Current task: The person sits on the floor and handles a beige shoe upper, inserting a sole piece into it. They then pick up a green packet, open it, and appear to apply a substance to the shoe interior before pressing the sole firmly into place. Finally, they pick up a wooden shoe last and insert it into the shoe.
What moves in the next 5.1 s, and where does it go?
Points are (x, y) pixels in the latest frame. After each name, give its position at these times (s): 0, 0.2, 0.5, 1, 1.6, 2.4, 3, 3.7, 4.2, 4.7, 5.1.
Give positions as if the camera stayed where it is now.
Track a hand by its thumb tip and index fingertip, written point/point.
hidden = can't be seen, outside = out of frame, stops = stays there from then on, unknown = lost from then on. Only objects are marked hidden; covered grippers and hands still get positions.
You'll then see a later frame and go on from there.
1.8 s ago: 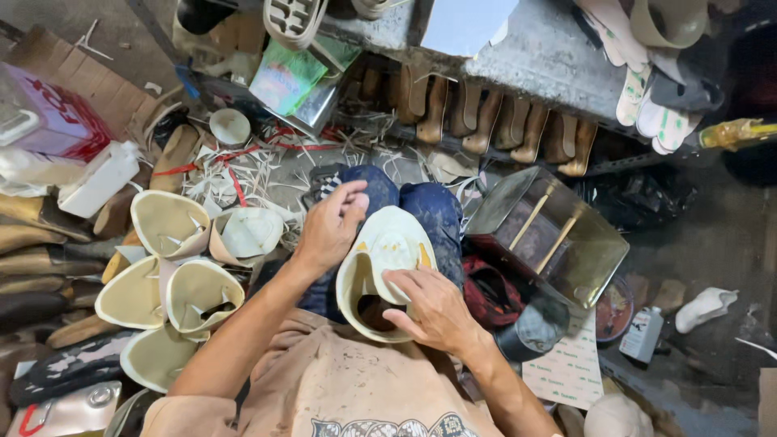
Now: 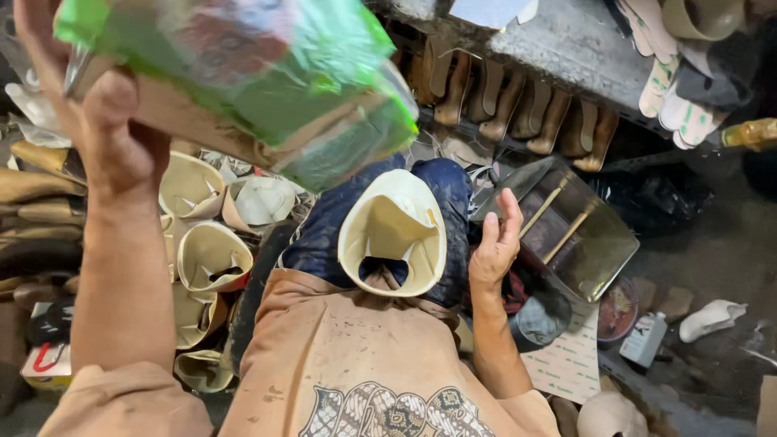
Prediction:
metal tin with green covering: (243, 91) (442, 154) (417, 197) (418, 188) (409, 191) (403, 195) (403, 195) (425, 180) (380, 162) (268, 103) (321, 47)
green noodle packet: (243, 55) (493, 126) (464, 215) (469, 196) (453, 172) (415, 138) (428, 133) (476, 179) (420, 165) (288, 79) (343, 24)
cream crescent-shaped insert: hidden hidden hidden hidden (463, 214) (455, 212) (569, 202) (452, 287) (444, 272) hidden hidden
left hand: (142, 92)/outside (475, 53)/(465, 84) (511, 161)/(493, 172) (455, 284)/(490, 227) (430, 201)/(442, 212) (409, 151)/(420, 182) (404, 156)/(411, 180) (466, 267)/(520, 228) (295, 155)/(314, 149) (220, 128)/(228, 128) (289, 45)/(265, 80)
right hand: (496, 222)/(509, 199) (525, 244)/(525, 213) (504, 273)/(462, 254) (491, 246)/(483, 249) (520, 218)/(505, 212) (429, 242)/(429, 229) (608, 240)/(602, 239) (464, 298)/(468, 292) (521, 223)/(500, 172) (435, 245)/(450, 235) (444, 254)/(453, 237)

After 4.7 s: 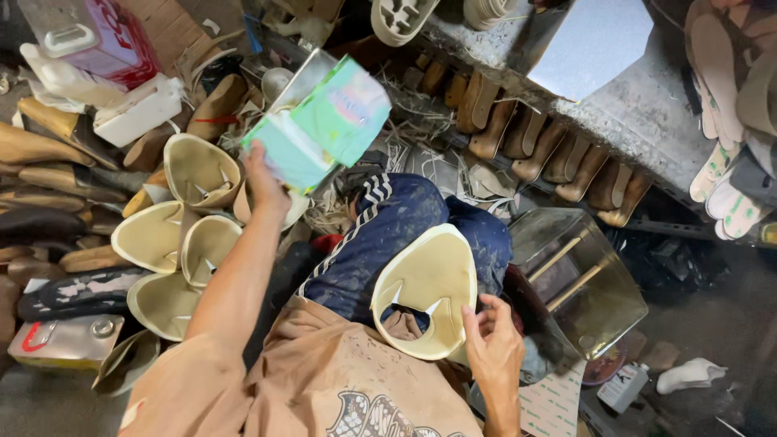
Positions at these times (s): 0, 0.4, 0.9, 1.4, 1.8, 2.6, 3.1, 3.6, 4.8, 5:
beige shoe upper: (424, 294) (429, 284) (419, 308) (448, 324) (456, 308) (473, 331) (466, 333) (463, 332) (465, 326) (469, 328)
metal tin with green covering: (313, 121) (377, 67) (381, 98) stops
green noodle packet: (344, 109) (409, 52) (417, 62) hidden hidden hidden hidden hidden hidden hidden
cream crescent-shaped insert: hidden hidden hidden hidden (504, 375) (552, 361) (487, 296) (484, 294) (495, 295) (501, 292)
left hand: (259, 145)/(266, 142) (346, 62)/(311, 88) (417, 243)/(410, 265) (431, 267)/(430, 282) (431, 293)/(430, 295) (454, 314)/(471, 293) (446, 312)/(465, 296) (446, 311)/(464, 293) (461, 295)/(459, 306) (459, 297)/(458, 307)
right hand: (469, 318)/(484, 306) (475, 329)/(486, 310) (484, 344)/(480, 321) (455, 364)/(449, 363) (479, 362)/(485, 342) (568, 386)/(578, 388) (503, 324)/(507, 319) (499, 324)/(502, 319) (529, 358)/(553, 328) (479, 337)/(500, 309)

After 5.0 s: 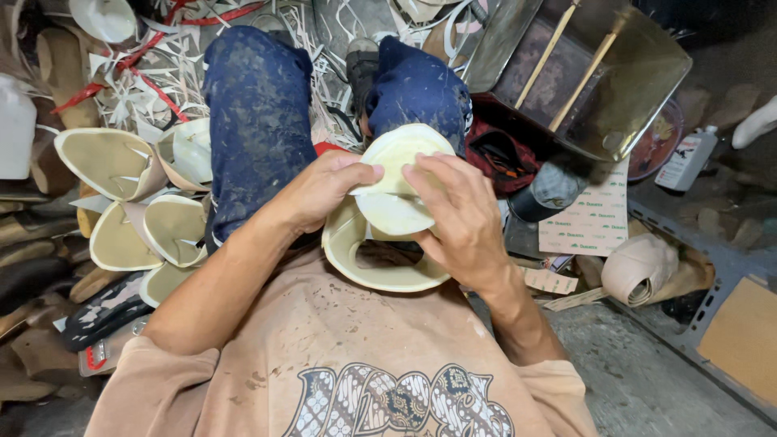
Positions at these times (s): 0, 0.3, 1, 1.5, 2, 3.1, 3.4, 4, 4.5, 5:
beige shoe upper: (391, 218) (388, 214) (388, 205) (397, 199) (400, 195) (388, 251) (392, 214) (366, 178) (242, 167) (262, 153)
cream crescent-shaped insert: (404, 158) (407, 168) (395, 145) hidden hidden hidden hidden hidden hidden hidden
left hand: (379, 181)/(384, 193) (380, 184)/(384, 194) (384, 193)/(378, 209) (382, 179)/(368, 211) (375, 177)/(362, 206) (392, 223)/(383, 241) (365, 204)/(368, 222) (404, 277)/(362, 183) (248, 200)/(256, 179) (272, 230)/(265, 200)
right hand: (403, 224)/(409, 182) (384, 244)/(370, 242) (408, 195)/(423, 145) (440, 197)/(460, 157) (445, 202)/(488, 148) (436, 219)/(433, 216) (445, 185)/(440, 189) (429, 177)/(418, 161) (462, 172)/(462, 136) (363, 245)/(372, 226)

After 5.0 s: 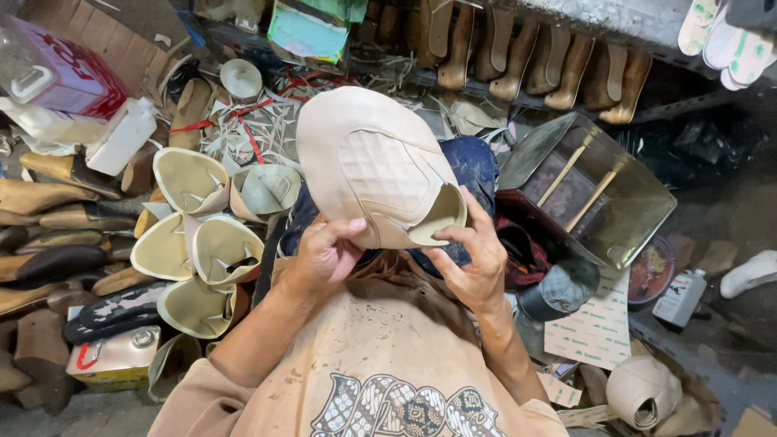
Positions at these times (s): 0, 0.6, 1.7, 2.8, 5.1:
beige shoe upper: (379, 168) (384, 178) (388, 227) (327, 158) hidden
left hand: (364, 225)/(368, 201) (345, 197)/(362, 210) (353, 193)/(366, 205) (304, 179)/(315, 157) unknown
right hand: (429, 252)/(440, 238) (437, 254)/(450, 252) (431, 312)/(444, 304) (503, 248)/(502, 221) (658, 202)/(651, 189)

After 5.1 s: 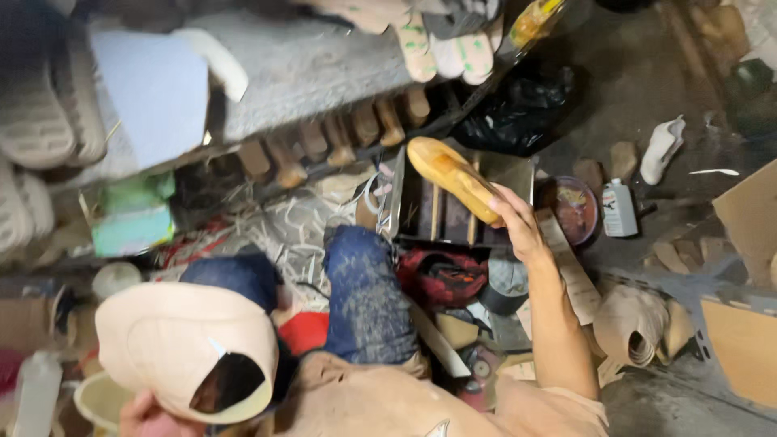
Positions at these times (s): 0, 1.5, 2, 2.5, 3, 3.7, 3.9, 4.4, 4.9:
beige shoe upper: hidden (237, 388) (244, 395) (259, 390) (262, 366) (240, 363) (244, 365) (236, 373) (238, 371)
wooden shoe last: (455, 180) (299, 288) stops
black-handled pincers: hidden hidden hidden (469, 287) (486, 328) (667, 374) (674, 415) (382, 413) (404, 383)
right hand: (489, 209)/(484, 194) (471, 307)/(465, 301) (446, 284)/(449, 271) (476, 295)/(477, 286) (520, 376)/(502, 370) outside outside (404, 427)/(394, 407) (426, 327)/(427, 314)

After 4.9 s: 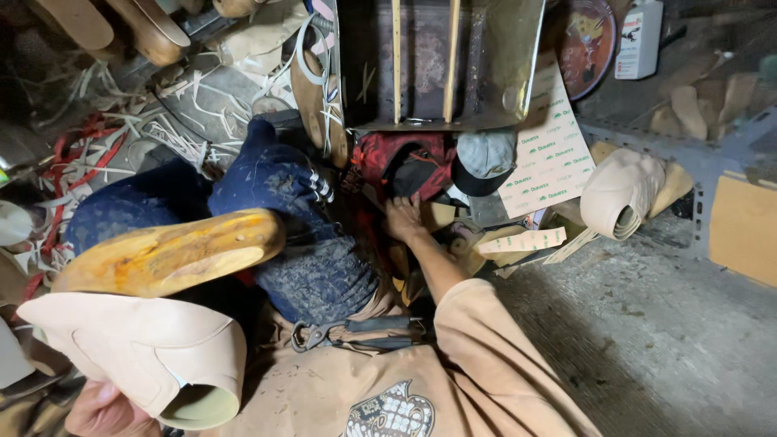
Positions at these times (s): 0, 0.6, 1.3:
beige shoe upper: (140, 356) (148, 350) (167, 342)
left hand: (110, 392)/(102, 328) (116, 386)/(110, 325) (127, 385)/(129, 326)
right hand: (387, 224)/(388, 207) (365, 159)/(375, 153) (441, 184)/(446, 166)

